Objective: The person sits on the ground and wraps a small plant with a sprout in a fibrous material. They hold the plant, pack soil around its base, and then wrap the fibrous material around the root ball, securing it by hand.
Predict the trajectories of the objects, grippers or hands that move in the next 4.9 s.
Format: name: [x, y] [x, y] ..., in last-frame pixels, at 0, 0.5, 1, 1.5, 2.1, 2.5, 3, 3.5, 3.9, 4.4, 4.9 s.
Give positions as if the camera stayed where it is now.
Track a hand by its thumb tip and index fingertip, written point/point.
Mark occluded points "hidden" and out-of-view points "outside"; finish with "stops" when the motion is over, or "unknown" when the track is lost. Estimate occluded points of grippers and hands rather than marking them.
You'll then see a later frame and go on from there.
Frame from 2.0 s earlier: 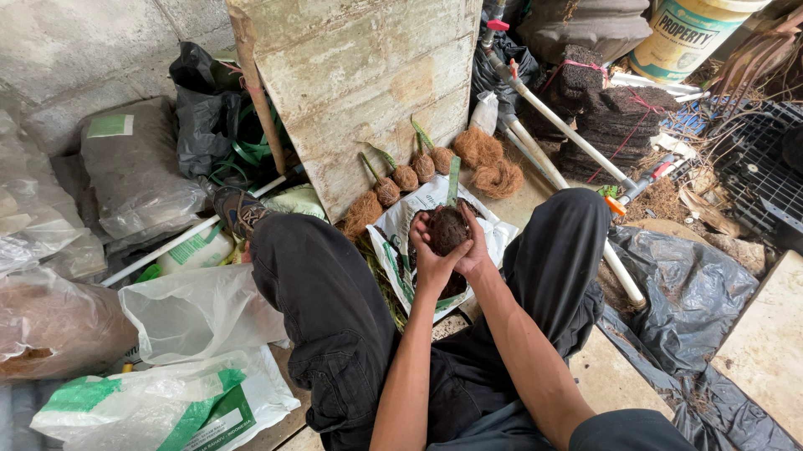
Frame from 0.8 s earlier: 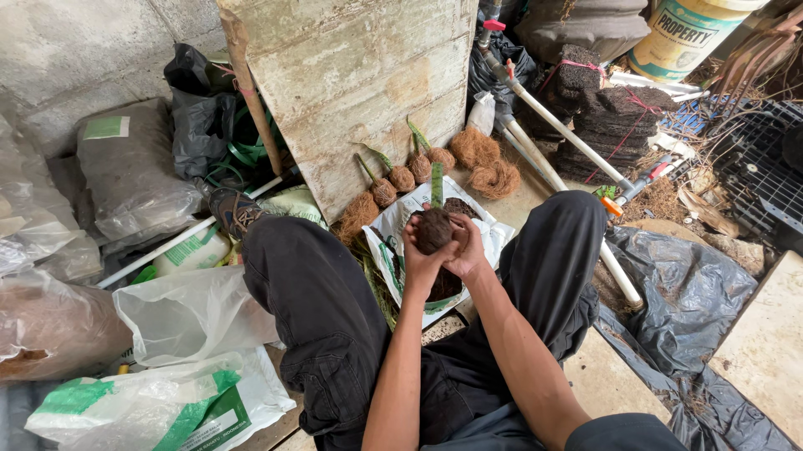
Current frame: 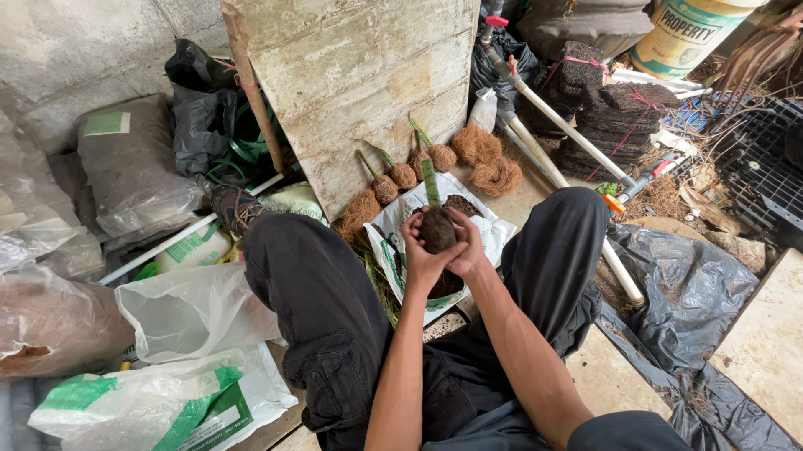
left hand: [466, 248]/[418, 215] [467, 245]/[421, 211] [456, 241]/[414, 214] [469, 247]/[424, 210] [464, 245]/[421, 215] [451, 238]/[419, 217] [444, 234]/[421, 219] [433, 228]/[420, 218] stops
right hand: [455, 211]/[432, 216] [440, 217]/[432, 216] [449, 210]/[428, 210] [439, 212]/[428, 217] [437, 217]/[426, 222] [440, 212]/[428, 218] [437, 213]/[427, 217] [441, 209]/[428, 214] [443, 209]/[429, 215] stops

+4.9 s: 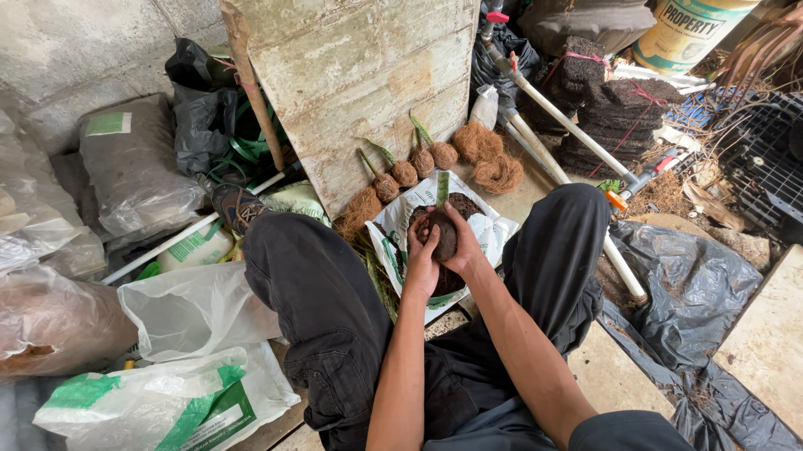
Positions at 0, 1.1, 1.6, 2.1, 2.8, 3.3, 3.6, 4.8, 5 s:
soil ball with green leaf cutting: [440, 233] [427, 234] [413, 239] [433, 219] [457, 190] [458, 186] [477, 173] [481, 167] [472, 169]
clump of brown coconut fiber: [498, 173] [498, 173] [498, 173] [498, 173] [495, 172] [497, 168] [504, 151] [520, 173] [527, 166]
left hand: [433, 229]/[426, 216] [394, 230]/[408, 221] [427, 237]/[409, 242] [445, 213]/[426, 227] [466, 175]/[451, 190] [468, 170]/[440, 185] [485, 158]/[475, 168] [504, 165]/[466, 165] [493, 156]/[452, 172]
right hand: [448, 207]/[431, 213] [443, 211]/[428, 214] [427, 228]/[423, 225] [460, 208]/[453, 214] [471, 190]/[484, 179] [493, 171]/[499, 173] [526, 149]/[535, 150] [529, 163]/[530, 161] [557, 152]/[559, 152]

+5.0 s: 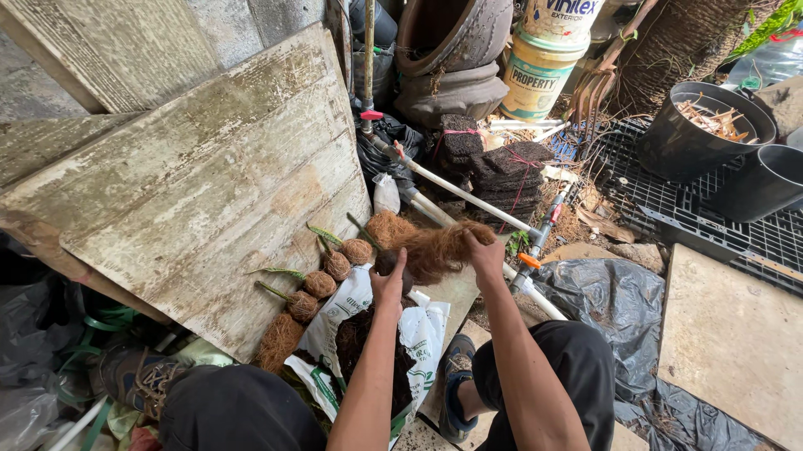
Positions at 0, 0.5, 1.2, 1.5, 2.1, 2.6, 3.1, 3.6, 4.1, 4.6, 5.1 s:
soil ball with green leaf cutting: [389, 264] [387, 259] [381, 250] [392, 264] [382, 297] [228, 408] outside outside outside outside [213, 442]
clump of brown coconut fiber: [443, 248] [458, 232] [423, 243] [424, 258] [430, 281] [289, 374] [203, 439] [242, 410] [245, 421] [254, 411] [259, 389]
left hand: [406, 251]/[370, 269] [404, 246]/[378, 257] [401, 248]/[380, 241] [424, 283]/[390, 253] [411, 312]/[380, 279] [268, 416]/[224, 379] outside outside outside/[159, 445] [204, 449]/[164, 431] [248, 434]/[200, 414]
right hand: [466, 231]/[469, 227] [480, 226]/[479, 227] [441, 261]/[446, 244] [437, 272]/[445, 258] [457, 291]/[448, 281] [302, 357]/[302, 325] [237, 406]/[242, 383] [258, 395]/[265, 370] [270, 399]/[261, 386] [264, 403]/[255, 388] [274, 386]/[261, 380]

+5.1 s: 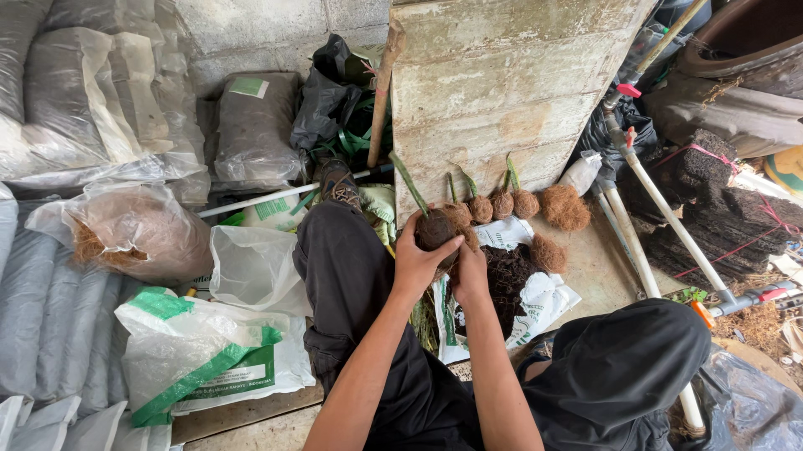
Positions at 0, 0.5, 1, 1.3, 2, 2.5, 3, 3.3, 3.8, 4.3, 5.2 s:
soil ball with green leaf cutting: [434, 232] [425, 225] [418, 225] [431, 230] [441, 244] [439, 244] [453, 235] [463, 231] [455, 232] [418, 230] [435, 242]
clump of brown coconut fiber: [458, 229] [452, 234] [447, 234] [452, 238] [445, 255] [448, 255] [441, 255] [454, 252] [450, 252] [434, 241] [443, 247]
left hand: [460, 240]/[433, 212] [451, 232]/[425, 212] [442, 224]/[418, 214] [457, 236]/[430, 213] [433, 270]/[412, 233] [422, 256]/[408, 240] [404, 238]/[402, 235] [431, 253]/[428, 231] [461, 295]/[415, 221] [433, 241]/[406, 211] [452, 267]/[421, 215]
right hand: [460, 237]/[451, 230] [478, 230]/[463, 223] [467, 233]/[455, 228] [471, 234]/[449, 224] [471, 235]/[447, 221] [474, 234]/[448, 222] [478, 236]/[449, 224] [487, 236]/[456, 225] [474, 230]/[451, 221] [474, 232]/[451, 222] [421, 274]/[445, 220]

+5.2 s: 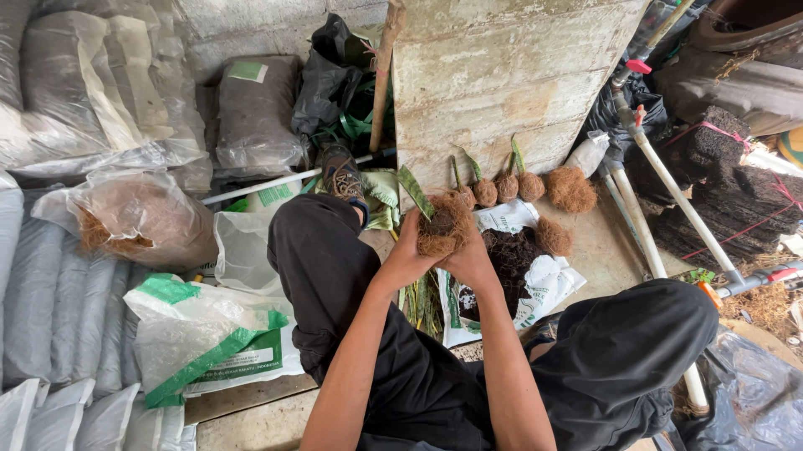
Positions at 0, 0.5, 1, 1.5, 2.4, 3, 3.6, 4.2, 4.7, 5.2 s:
soil ball with green leaf cutting: [438, 225] [454, 228] [449, 236] [454, 233] [436, 243] [460, 236] [454, 242] [466, 232] [453, 233] [452, 229]
clump of brown coconut fiber: [445, 231] [450, 238] [448, 242] [451, 238] [438, 248] [451, 240] [448, 246] [453, 233] [445, 233] [446, 227]
left hand: [455, 251]/[423, 199] [442, 246]/[434, 225] [438, 244]/[433, 229] [430, 229]/[428, 223] [438, 241]/[427, 236] [446, 245]/[429, 216] [429, 222]/[426, 223] [470, 285]/[449, 211] [457, 261]/[434, 207] [457, 264]/[424, 195]
right hand: [424, 258]/[447, 203] [445, 253]/[446, 233] [445, 251]/[444, 233] [450, 240]/[450, 224] [432, 258]/[433, 230] [463, 235]/[461, 222] [450, 252]/[449, 229] [462, 233]/[462, 216] [442, 256]/[453, 213] [430, 241]/[446, 210]

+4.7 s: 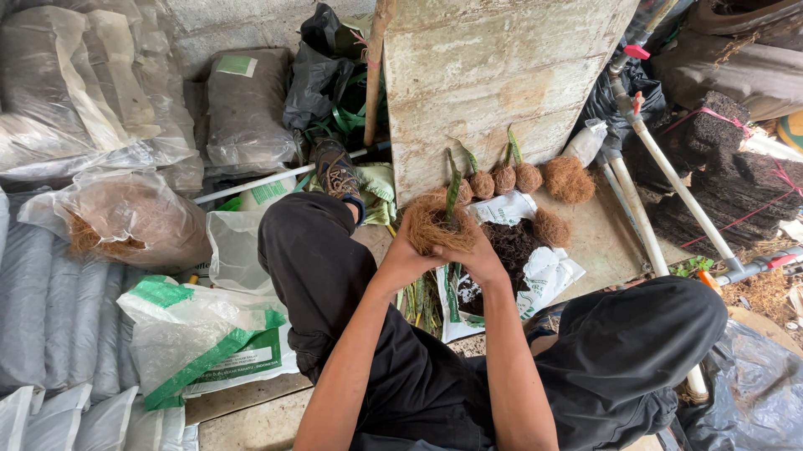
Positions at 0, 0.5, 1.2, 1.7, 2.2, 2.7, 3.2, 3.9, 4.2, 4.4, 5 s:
soil ball with green leaf cutting: [448, 228] [447, 224] [452, 236] [460, 234] [464, 236] [459, 237] [443, 228] [432, 227] [436, 218] [438, 216] [427, 207]
clump of brown coconut fiber: [440, 228] [441, 223] [444, 236] [453, 234] [456, 237] [452, 239] [439, 229] [428, 229] [432, 220] [434, 217] [427, 209]
left hand: [453, 257]/[428, 202] [452, 260]/[418, 191] [427, 224]/[414, 215] [429, 230]/[432, 211] [436, 233]/[430, 228] [440, 237]/[435, 222] [433, 223]/[414, 218] [416, 213]/[406, 202] [455, 243]/[417, 199] [455, 238]/[421, 200] [439, 218]/[408, 199]
right hand: [437, 251]/[448, 208] [425, 237]/[440, 205] [448, 241]/[449, 224] [458, 244]/[457, 224] [461, 245]/[460, 228] [447, 252]/[449, 227] [430, 250]/[437, 216] [451, 223]/[450, 200] [463, 211]/[459, 191] [467, 207]/[457, 189] [421, 254]/[430, 212]

